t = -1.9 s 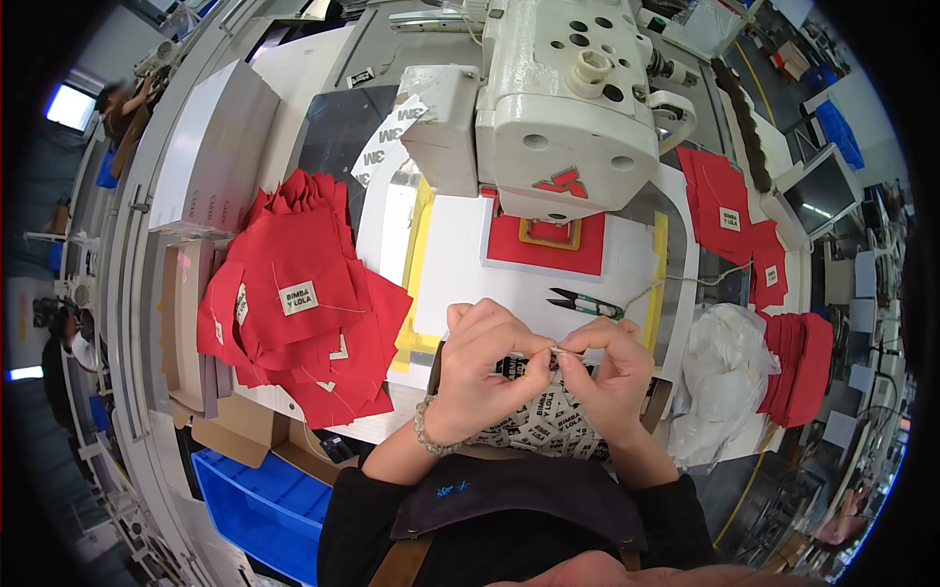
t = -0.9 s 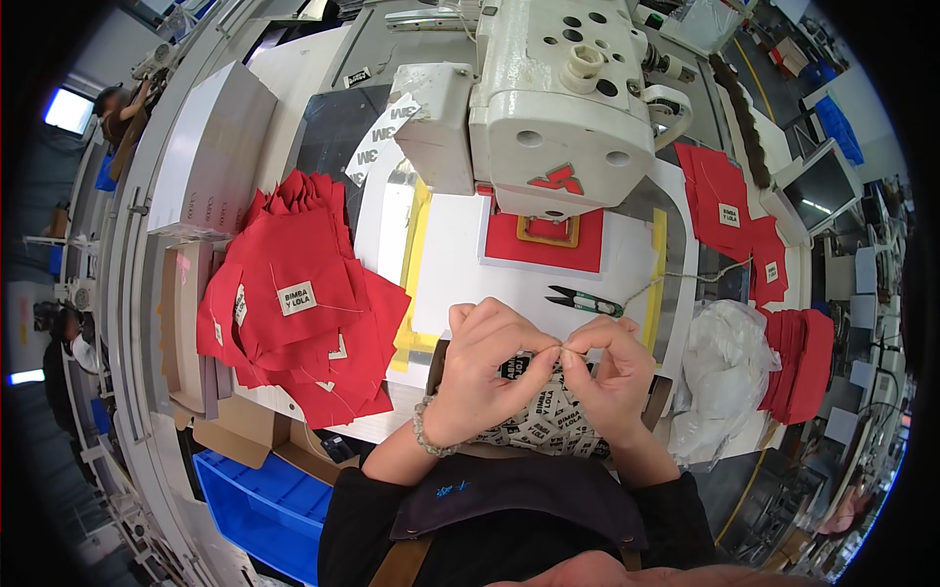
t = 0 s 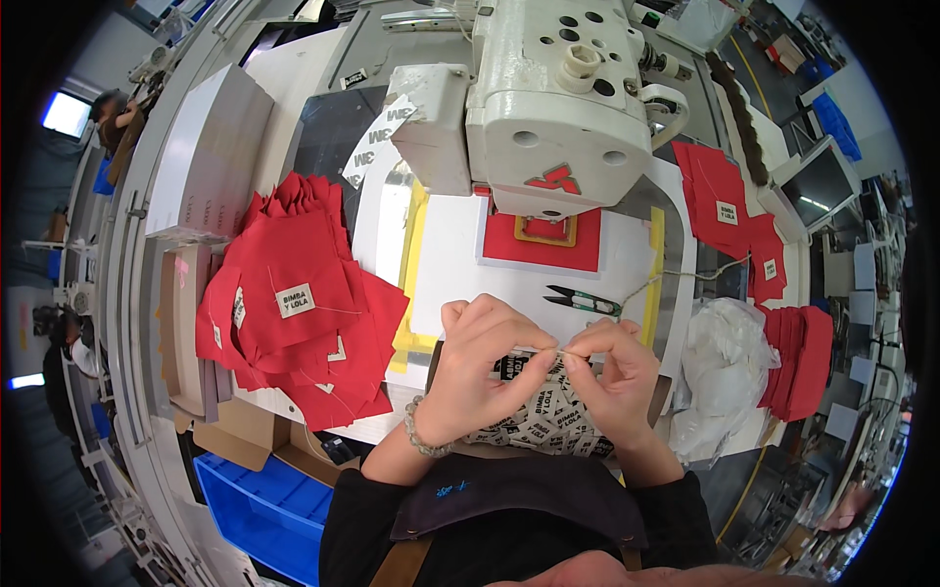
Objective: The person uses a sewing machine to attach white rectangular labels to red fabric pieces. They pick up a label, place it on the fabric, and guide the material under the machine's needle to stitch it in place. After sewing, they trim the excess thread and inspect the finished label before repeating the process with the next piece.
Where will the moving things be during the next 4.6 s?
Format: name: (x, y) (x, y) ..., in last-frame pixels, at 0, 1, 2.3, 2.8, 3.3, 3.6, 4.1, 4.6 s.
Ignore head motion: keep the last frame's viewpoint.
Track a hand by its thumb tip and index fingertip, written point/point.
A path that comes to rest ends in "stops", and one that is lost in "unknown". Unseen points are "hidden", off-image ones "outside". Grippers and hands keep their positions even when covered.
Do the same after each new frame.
white printed brand label: (561, 351) (563, 350) (562, 352) (563, 350) (552, 333) (537, 321) (542, 310) (551, 328)
left hand: (544, 355)/(546, 349) (548, 356)/(546, 355) (546, 354)/(545, 351) (549, 353)/(549, 346) (538, 329)/(537, 325) (521, 313)/(525, 303) (489, 300)/(520, 302) (513, 302)/(530, 308)
right hand: (561, 361)/(569, 361) (564, 360)/(571, 357) (565, 359)/(569, 354) (571, 355)/(576, 355) (559, 342)/(557, 330) (562, 334)/(558, 322) (555, 327)/(560, 290) (569, 341)/(567, 286)

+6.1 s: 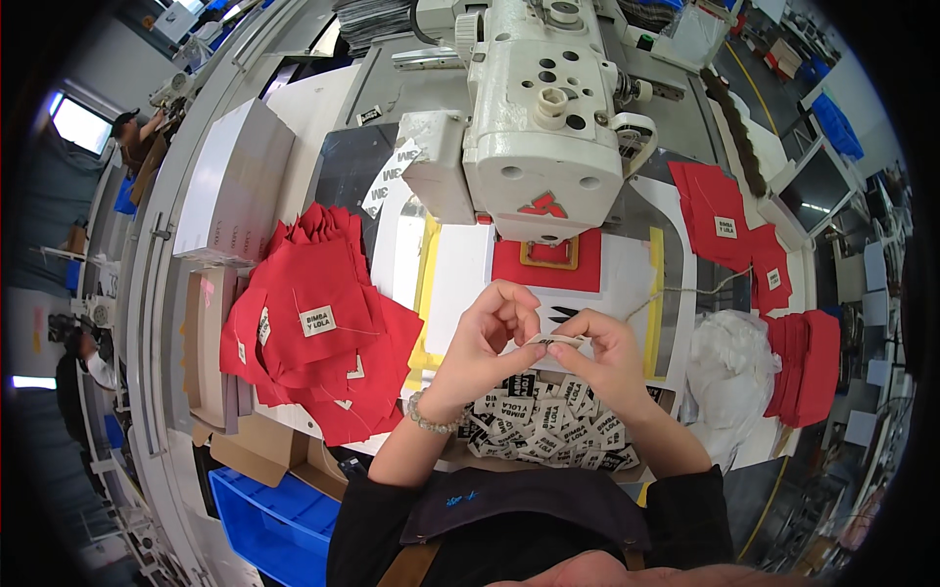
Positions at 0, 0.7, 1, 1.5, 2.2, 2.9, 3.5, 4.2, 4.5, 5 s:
left hand: (544, 351)/(538, 306) (545, 364)/(535, 342) (543, 359)/(533, 334) (543, 357)/(537, 330) (546, 359)/(552, 338) (548, 355)/(557, 335) (553, 351)/(557, 337) (551, 351)/(555, 342) stops
right hand: (550, 349)/(557, 342) (554, 365)/(570, 356) (558, 356)/(566, 345) (553, 359)/(555, 353) (555, 358)/(563, 352) (557, 364)/(567, 356) (561, 364)/(572, 355) (561, 358)/(575, 341) (563, 357)/(575, 345) (566, 359)/(579, 350)

